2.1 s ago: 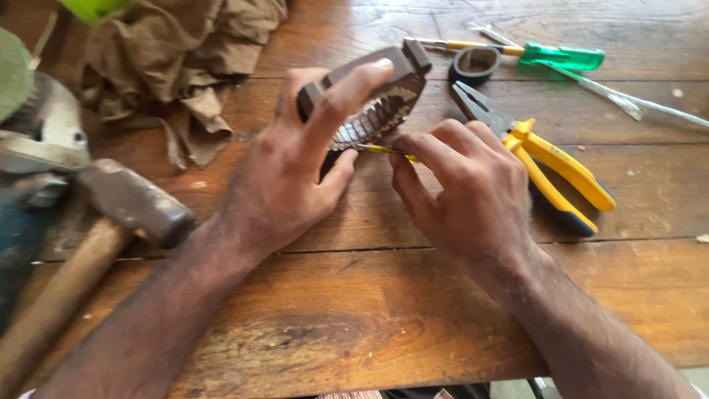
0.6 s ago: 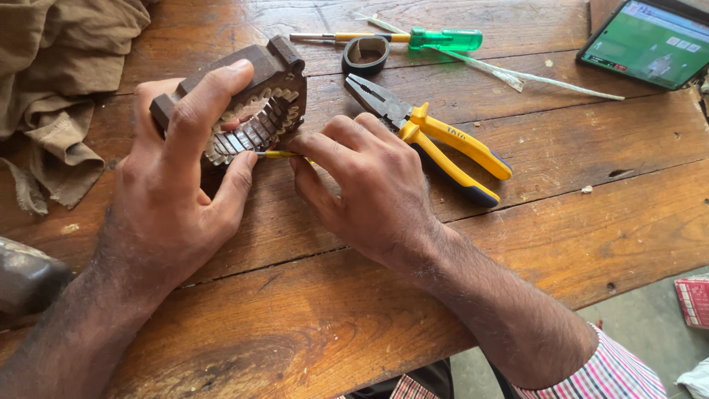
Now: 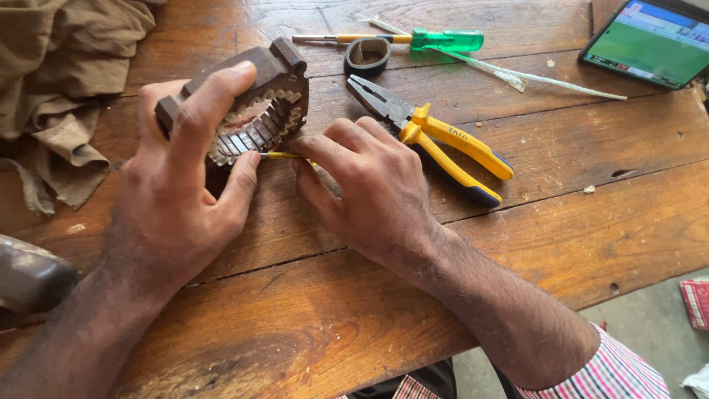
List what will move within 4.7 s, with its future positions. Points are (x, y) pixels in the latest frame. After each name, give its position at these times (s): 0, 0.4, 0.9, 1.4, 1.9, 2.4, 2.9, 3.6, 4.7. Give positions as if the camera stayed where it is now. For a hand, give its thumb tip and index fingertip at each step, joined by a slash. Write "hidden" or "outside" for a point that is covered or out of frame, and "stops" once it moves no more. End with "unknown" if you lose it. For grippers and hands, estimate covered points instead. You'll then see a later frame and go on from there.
metal motor stator core: (239, 113) (239, 114) (243, 113) (245, 111) (247, 106) (223, 100) (222, 97) (232, 99) (256, 116)
small yellow screwdriver: (297, 157) (296, 157) (296, 151) (304, 156) (317, 136) (329, 124) (335, 122) (329, 125) (330, 140)
left hand: (256, 156)/(238, 70) (256, 158)/(240, 69) (253, 150)/(240, 72) (248, 155)/(243, 89) (251, 160)/(231, 155) (229, 134)/(222, 139) (236, 156)/(261, 102) (263, 137)/(253, 97) (265, 177)/(222, 119)
right hand: (300, 169)/(294, 145) (299, 170)/(297, 147) (301, 160)/(296, 138) (301, 167)/(295, 141) (316, 147)/(319, 126) (318, 128)/(327, 115) (314, 126)/(327, 105) (310, 129)/(319, 116) (315, 142)/(307, 91)

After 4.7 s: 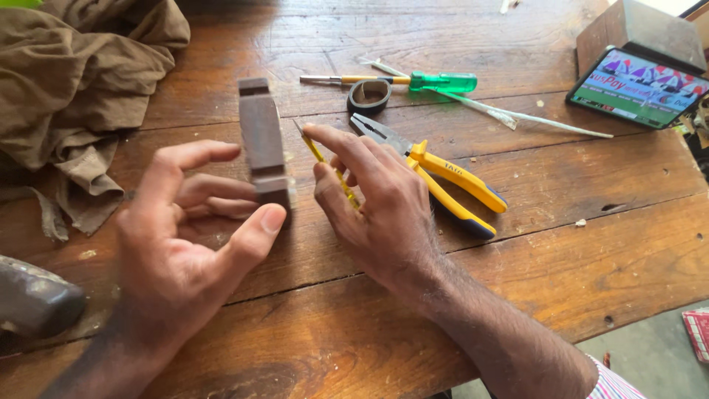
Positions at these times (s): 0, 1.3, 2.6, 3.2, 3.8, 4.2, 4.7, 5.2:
metal motor stator core: (264, 150) (272, 144) (280, 142) (285, 139) (284, 138) (273, 132) stops
small yellow screwdriver: (332, 172) (366, 142) (360, 169) (343, 194) (312, 190) (303, 184) (300, 184) (334, 198)
left hand: (270, 206)/(231, 151) (262, 192)/(213, 122) (278, 202)/(233, 118) (280, 200)/(242, 115) (281, 199)/(244, 124) (282, 187)/(234, 115) (280, 193)/(240, 122) (278, 193)/(237, 129)
right hand: (318, 174)/(312, 127) (317, 160)/(335, 92) (334, 168)/(350, 165) (315, 192)/(332, 186) (312, 191)/(340, 193) (305, 190)/(335, 193) (297, 189)/(325, 188) (321, 205)/(311, 184)

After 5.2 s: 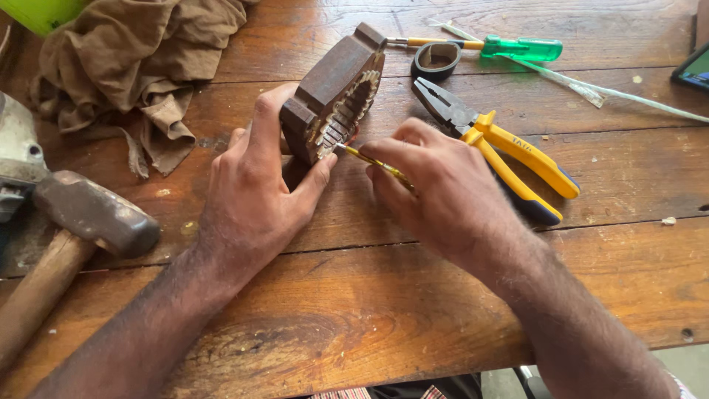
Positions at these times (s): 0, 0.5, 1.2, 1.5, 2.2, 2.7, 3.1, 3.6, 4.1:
metal motor stator core: (335, 98) (341, 98) (337, 94) (339, 95) (346, 94) (346, 95) (347, 93) (343, 96) (355, 107)
small yellow screwdriver: (385, 167) (376, 177) (383, 173) (358, 160) (395, 176) (385, 182) (403, 179) (430, 146) (483, 76)
left hand: (331, 157)/(299, 87) (334, 151)/(313, 106) (333, 155)/(309, 114) (331, 156)/(305, 114) (334, 155)/(308, 113) (335, 154)/(309, 113) (334, 156)/(311, 114) (341, 155)/(315, 121) (342, 154)/(338, 146)
right hand: (372, 173)/(364, 151) (358, 171)/(352, 154) (367, 151)/(354, 154) (363, 177)/(345, 162) (387, 195)/(374, 157) (373, 201)/(362, 160) (385, 159)/(368, 157) (406, 156)/(401, 142) (441, 81)/(445, 63)

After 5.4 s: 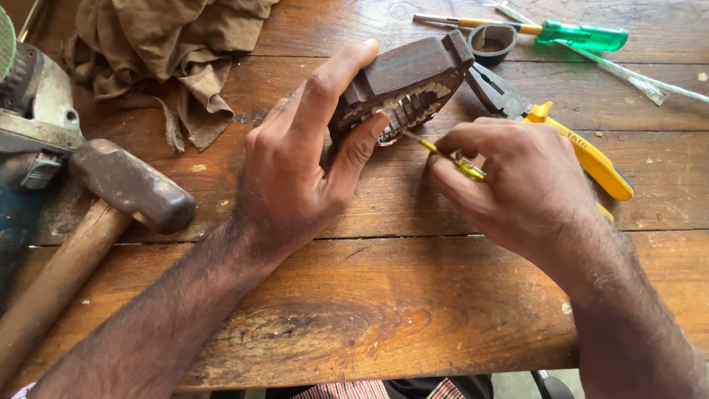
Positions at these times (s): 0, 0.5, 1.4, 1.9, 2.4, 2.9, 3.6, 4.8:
metal motor stator core: (399, 89) (397, 82) (375, 68) (386, 69) (388, 70) (387, 69) (382, 74) (394, 70)
small yellow screwdriver: (454, 162) (453, 166) (446, 156) (458, 159) (430, 138) (429, 137) (454, 151) (405, 119)
left hand: (388, 124)/(363, 61) (382, 114)/(359, 43) (361, 88)/(333, 15) (372, 98)/(345, 28) (368, 106)/(346, 34) (370, 103)/(348, 28) (373, 94)/(347, 15) (381, 108)/(361, 31)
right hand: (432, 164)/(437, 149) (429, 166)/(434, 146) (423, 151)/(431, 130) (433, 160)/(437, 136) (430, 151)/(428, 139) (430, 149)/(429, 138) (424, 144)/(427, 126) (415, 152)/(415, 123)

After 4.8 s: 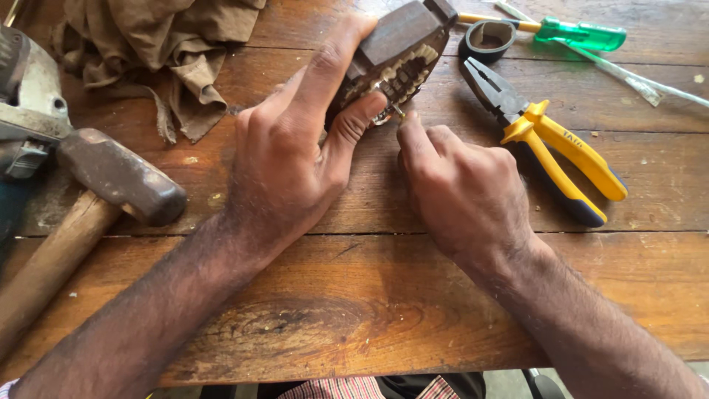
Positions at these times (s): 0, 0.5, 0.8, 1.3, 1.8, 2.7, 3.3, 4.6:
metal motor stator core: (390, 64) (389, 65) (390, 64) (387, 57) (369, 45) (369, 43) (376, 62) (362, 56)
small yellow screwdriver: (401, 115) (434, 151) (427, 132) (449, 149) (443, 116) (404, 122) hidden (434, 122)
left hand: (377, 103)/(357, 24) (380, 115)/(356, 35) (378, 116)/(354, 41) (370, 103)/(353, 27) (349, 71)/(335, 14) (380, 51)/(332, 24) (396, 66)/(361, 31) outside
right hand: (411, 148)/(411, 119) (423, 133)/(413, 125) (426, 142)/(411, 116) (423, 141)/(412, 113) (409, 106)/(414, 97) (388, 119)/(388, 106) (386, 150)/(396, 134) (394, 100)/(405, 95)

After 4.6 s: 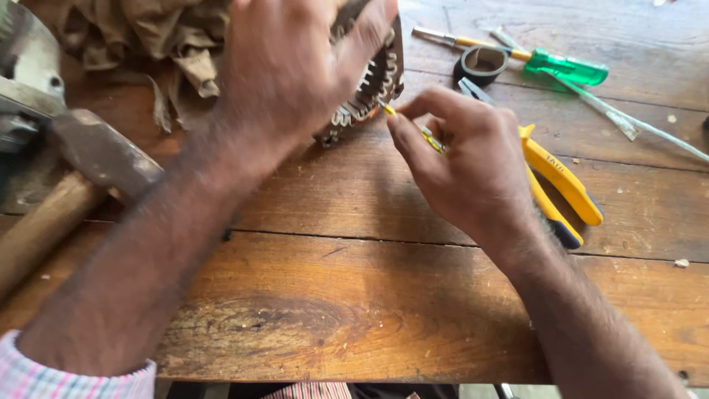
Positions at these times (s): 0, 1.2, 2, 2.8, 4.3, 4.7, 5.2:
metal motor stator core: (361, 67) (404, 59) (412, 58) (409, 63) (352, 55) (367, 39) (362, 45)
small yellow screwdriver: (425, 136) (427, 167) (414, 186) (479, 143) (470, 173) stops
yellow-handled pliers: (527, 150) (527, 150) (527, 150) (527, 150) (473, 85) (470, 98) (462, 101)
left hand: (388, 11)/outside (427, 52)/(399, 5) (438, 64)/(402, 13) (436, 68)/(402, 19) (361, 9)/outside (378, 15)/(354, 0) (373, 13)/(351, 5)
right hand: (389, 111)/(400, 108) (419, 141)/(390, 135) (401, 144)/(371, 160) (464, 160)/(456, 140) (502, 124)/(507, 105) (514, 124)/(512, 111) (507, 128)/(506, 114)

